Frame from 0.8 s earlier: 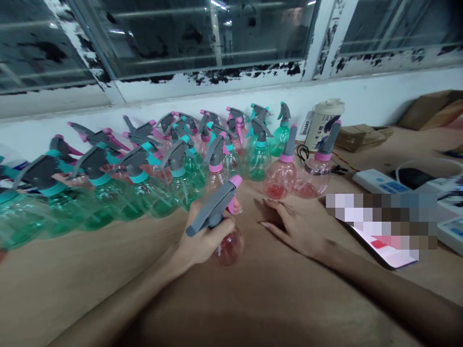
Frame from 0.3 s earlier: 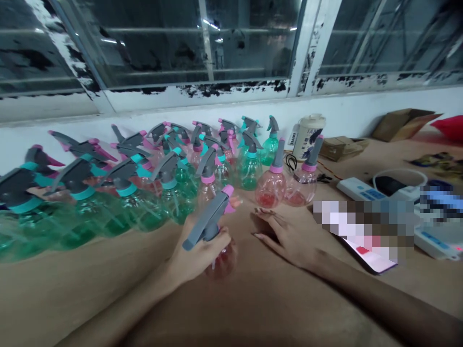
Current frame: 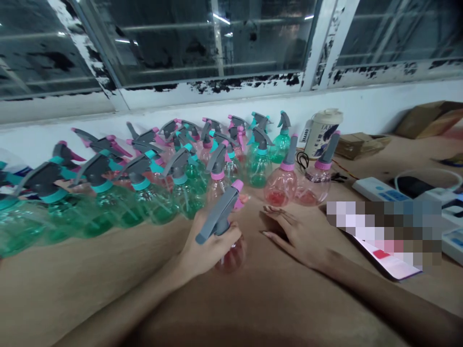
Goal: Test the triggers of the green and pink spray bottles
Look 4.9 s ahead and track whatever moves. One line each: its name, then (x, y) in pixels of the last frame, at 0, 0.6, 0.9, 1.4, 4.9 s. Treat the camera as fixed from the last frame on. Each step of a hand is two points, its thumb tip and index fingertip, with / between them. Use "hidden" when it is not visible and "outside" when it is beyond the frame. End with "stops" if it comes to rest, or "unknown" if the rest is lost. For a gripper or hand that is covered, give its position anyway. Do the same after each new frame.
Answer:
pink spray bottle: (228, 236) (230, 236) (231, 234) (230, 235) (239, 248)
left hand: (235, 223)/(230, 237) (237, 224)/(237, 224) (238, 219)/(226, 229) (241, 219)/(231, 231) (261, 233)/(254, 203)

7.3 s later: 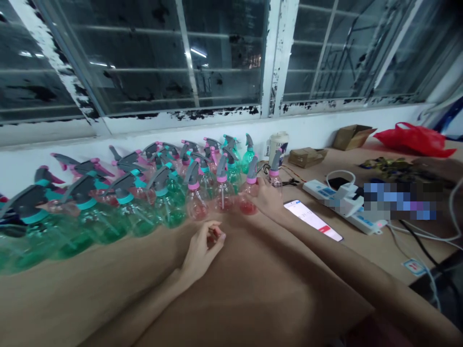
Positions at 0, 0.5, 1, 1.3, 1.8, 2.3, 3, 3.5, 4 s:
pink spray bottle: (250, 190) (254, 235) (239, 229) (233, 220) (234, 215) (232, 211) (233, 210) (233, 204) (233, 202)
left hand: (223, 236)/(221, 227) (254, 246)/(248, 215) (241, 223)/(243, 217) (236, 216)/(237, 212) (240, 210)/(236, 218) (240, 209)/(241, 213) (242, 209)/(240, 211) (242, 199)/(244, 198) (243, 200)/(242, 206)
right hand: (243, 192)/(255, 185) (240, 255)/(252, 234) (237, 272)/(237, 223) (261, 228)/(257, 222) (258, 225)/(252, 219) (257, 230)/(253, 217) (256, 237)/(253, 217) (256, 241)/(253, 219) (257, 242)/(254, 220)

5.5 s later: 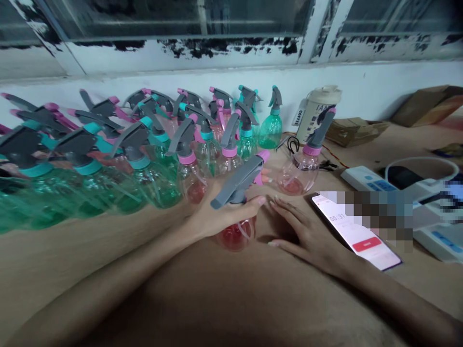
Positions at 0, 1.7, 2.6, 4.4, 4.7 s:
pink spray bottle: (237, 206) hidden (245, 219) (262, 171) (262, 171)
pink spray bottle: (302, 165) (302, 165) (302, 165) (299, 166) (281, 180)
right hand: (275, 244)/(272, 202) (272, 254)/(273, 206) (233, 259)/(246, 215) (298, 167)/(309, 154) unknown

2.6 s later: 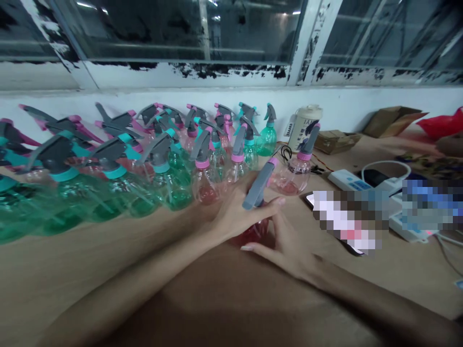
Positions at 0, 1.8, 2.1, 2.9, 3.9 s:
pink spray bottle: (256, 212) (266, 173) stops
pink spray bottle: (299, 168) (295, 170) (281, 181) (208, 241) (165, 256)
right hand: (248, 247)/(256, 210) (294, 170)/(302, 159) unknown

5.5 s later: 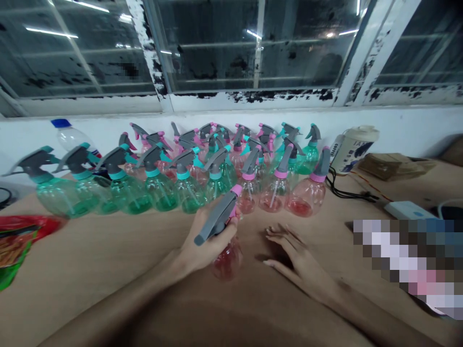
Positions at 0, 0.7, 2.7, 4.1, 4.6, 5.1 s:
left hand: (234, 222)/(238, 223) (232, 223)/(228, 222) (242, 218)/(231, 218) unknown

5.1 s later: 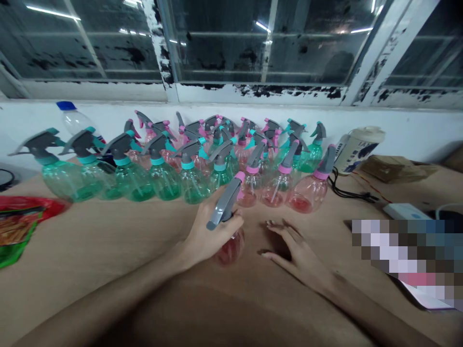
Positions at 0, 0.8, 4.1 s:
pink spray bottle: (228, 227) (229, 227) (338, 190)
green spray bottle: (58, 172) (58, 172) (193, 197)
right hand: (267, 256)/(266, 229) (238, 279)/(243, 225) (282, 290)/(277, 238)

